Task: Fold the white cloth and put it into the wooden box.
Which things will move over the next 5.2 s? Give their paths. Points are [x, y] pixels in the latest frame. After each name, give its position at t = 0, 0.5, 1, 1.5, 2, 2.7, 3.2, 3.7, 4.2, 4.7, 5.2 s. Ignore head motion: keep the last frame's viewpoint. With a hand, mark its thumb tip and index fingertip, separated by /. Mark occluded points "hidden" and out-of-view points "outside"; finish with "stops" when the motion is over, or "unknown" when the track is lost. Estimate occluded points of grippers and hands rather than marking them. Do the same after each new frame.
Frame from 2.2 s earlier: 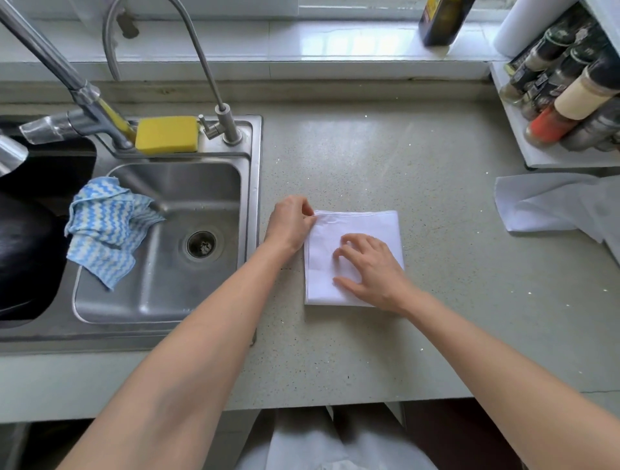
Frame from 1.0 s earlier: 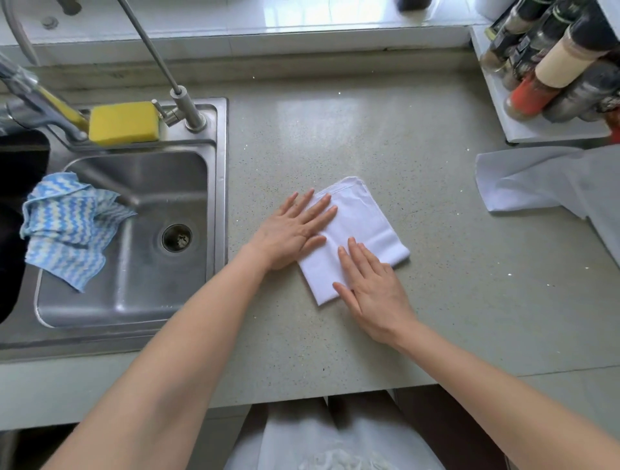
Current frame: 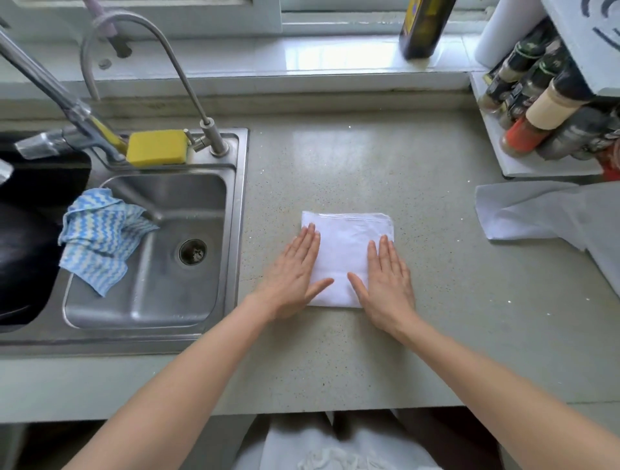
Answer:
white cloth: [346, 259] [346, 260] [348, 254] [349, 251] [348, 249] [346, 250] [346, 249] [349, 253] [282, 260] outside hidden
left hand: [331, 278]/[317, 231] [333, 312]/[324, 251] [308, 285]/[323, 266] [304, 225]/[301, 238] [306, 222]/[297, 234] [307, 221]/[299, 228] [333, 252]/[333, 223] [313, 231]/[313, 224] [237, 241]/[232, 248] outside unknown
right hand: [351, 271]/[372, 236] [366, 298]/[341, 259] [366, 288]/[347, 272] [389, 241]/[395, 253] [391, 241]/[394, 245] [341, 247]/[347, 217] [341, 250]/[349, 221] [393, 247]/[386, 228] [321, 247]/[335, 242] outside outside

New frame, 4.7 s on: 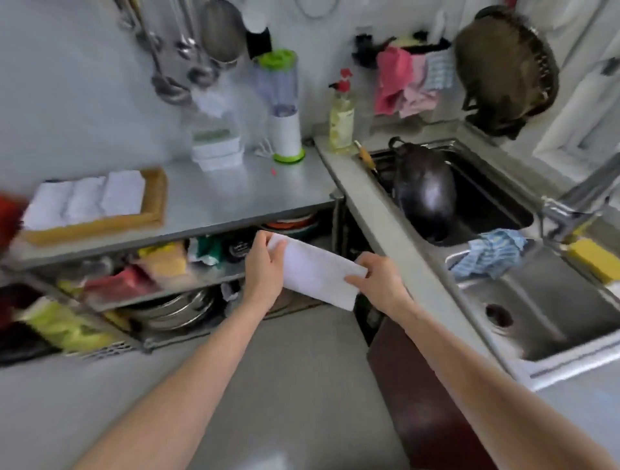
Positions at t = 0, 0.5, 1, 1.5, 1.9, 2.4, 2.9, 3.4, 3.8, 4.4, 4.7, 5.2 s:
white cloth: [316, 272] [88, 254] [56, 197] [72, 181] [82, 190] [76, 189] hidden hidden hidden hidden hidden hidden
left hand: [280, 239]/[276, 246] [49, 249]/[54, 251] [34, 184]/[40, 183] [92, 161]/[94, 163] [105, 173]/[107, 173] [123, 158]/[132, 154] [275, 315]/[289, 313] outside outside outside outside unknown
right hand: [347, 277]/[356, 276] [136, 246]/[132, 249] [99, 205]/[96, 208] [100, 196]/[90, 196] [105, 204]/[109, 204] [137, 190]/[138, 196] [306, 401]/[310, 416] outside unknown

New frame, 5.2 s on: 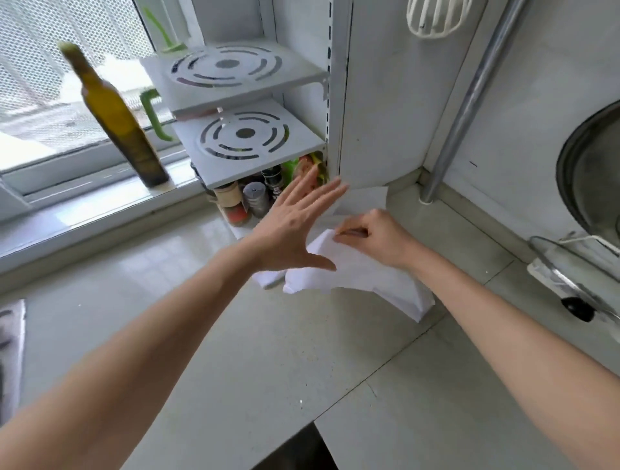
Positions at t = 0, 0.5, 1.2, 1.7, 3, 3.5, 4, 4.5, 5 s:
white cloth: [358, 266] [137, 375] outside [20, 385] [121, 432] [143, 408] [150, 404] stops
left hand: [339, 265]/[343, 181] [100, 322]/[121, 318] outside outside [66, 439]/[51, 459] [62, 406]/[63, 420] [52, 405]/[61, 397] [47, 410]/[58, 399] [44, 408]/[54, 401]
right hand: [333, 237]/[331, 240] [93, 292]/[102, 298] outside [67, 279]/[60, 284] [155, 395]/[165, 387] [178, 341]/[183, 347] [188, 331]/[186, 330] [187, 329]/[181, 328] [143, 397]/[142, 366]

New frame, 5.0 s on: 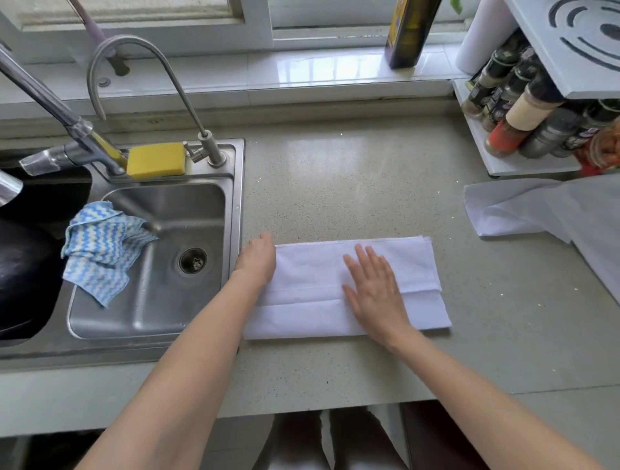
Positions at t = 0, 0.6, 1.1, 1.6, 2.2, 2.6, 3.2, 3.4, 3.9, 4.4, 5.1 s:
white cloth: [344, 289] [343, 288] [343, 287] [345, 285] [386, 290] [372, 296] [337, 292] stops
left hand: [260, 248]/[262, 245] [318, 305]/[310, 273] [333, 335]/[306, 268] [341, 329]/[335, 249] [380, 345]/[375, 254] [342, 323]/[334, 249] [297, 330]/[294, 259] [291, 321]/[294, 258] [288, 321]/[288, 256] [286, 316]/[289, 258] [298, 343]/[294, 257]
right hand: [347, 284]/[348, 255] [340, 296]/[342, 265] [393, 300]/[401, 269] [420, 282]/[438, 277] [486, 287]/[487, 301] [452, 262]/[467, 283] [302, 276]/[302, 269] [301, 282]/[297, 268] [292, 289]/[285, 265] [298, 312]/[295, 302] [349, 333]/[339, 331]

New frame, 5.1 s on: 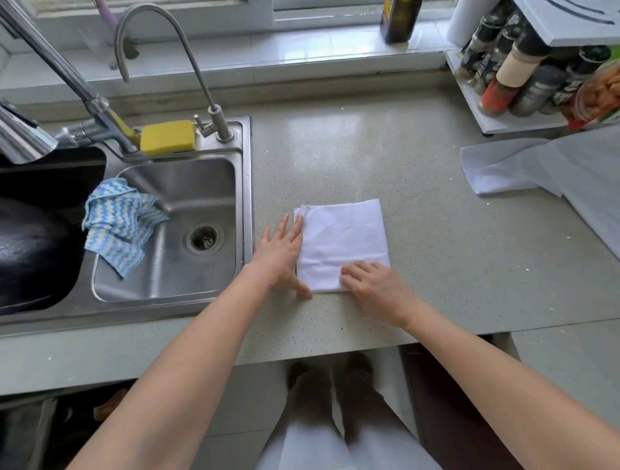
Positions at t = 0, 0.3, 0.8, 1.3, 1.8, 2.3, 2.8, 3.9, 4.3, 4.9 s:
white cloth: [342, 246] [343, 245] [344, 250] [341, 266] [336, 265] [331, 259] [328, 258] [327, 259] [329, 259] [334, 274]
left hand: [312, 296]/[304, 218] [339, 287]/[340, 223] [343, 289]/[335, 211] [307, 281]/[366, 228] [308, 296]/[330, 293] [287, 246]/[286, 259] [285, 242]/[281, 255] [316, 257]/[313, 232] [308, 263]/[296, 234] [293, 265]/[291, 273]
right hand: [360, 284]/[350, 284] [378, 294]/[363, 284] [363, 235]/[366, 205] [390, 258]/[366, 248] [372, 288]/[369, 299] [369, 243]/[374, 257] [366, 237]/[373, 243] [334, 257]/[334, 228] [356, 259]/[356, 228] [371, 246]/[371, 246]

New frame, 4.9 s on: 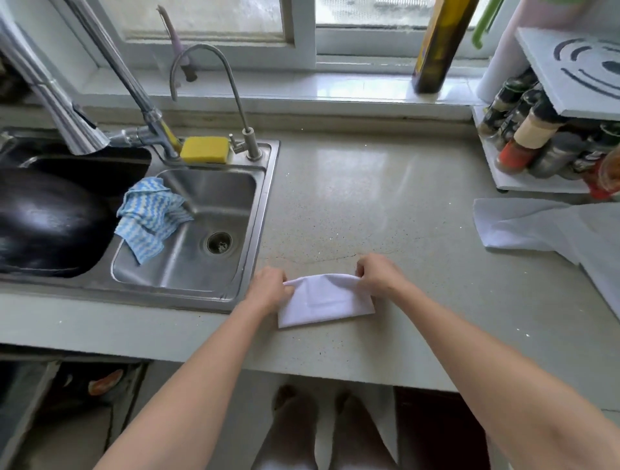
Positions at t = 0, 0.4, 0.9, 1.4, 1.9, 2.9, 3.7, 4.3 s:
white cloth: [325, 298] [211, 310] outside outside hidden hidden hidden hidden
left hand: [288, 281]/[284, 288] [156, 315]/[148, 316] outside unknown
right hand: [366, 278]/[365, 278] [246, 298]/[244, 295] outside outside unknown

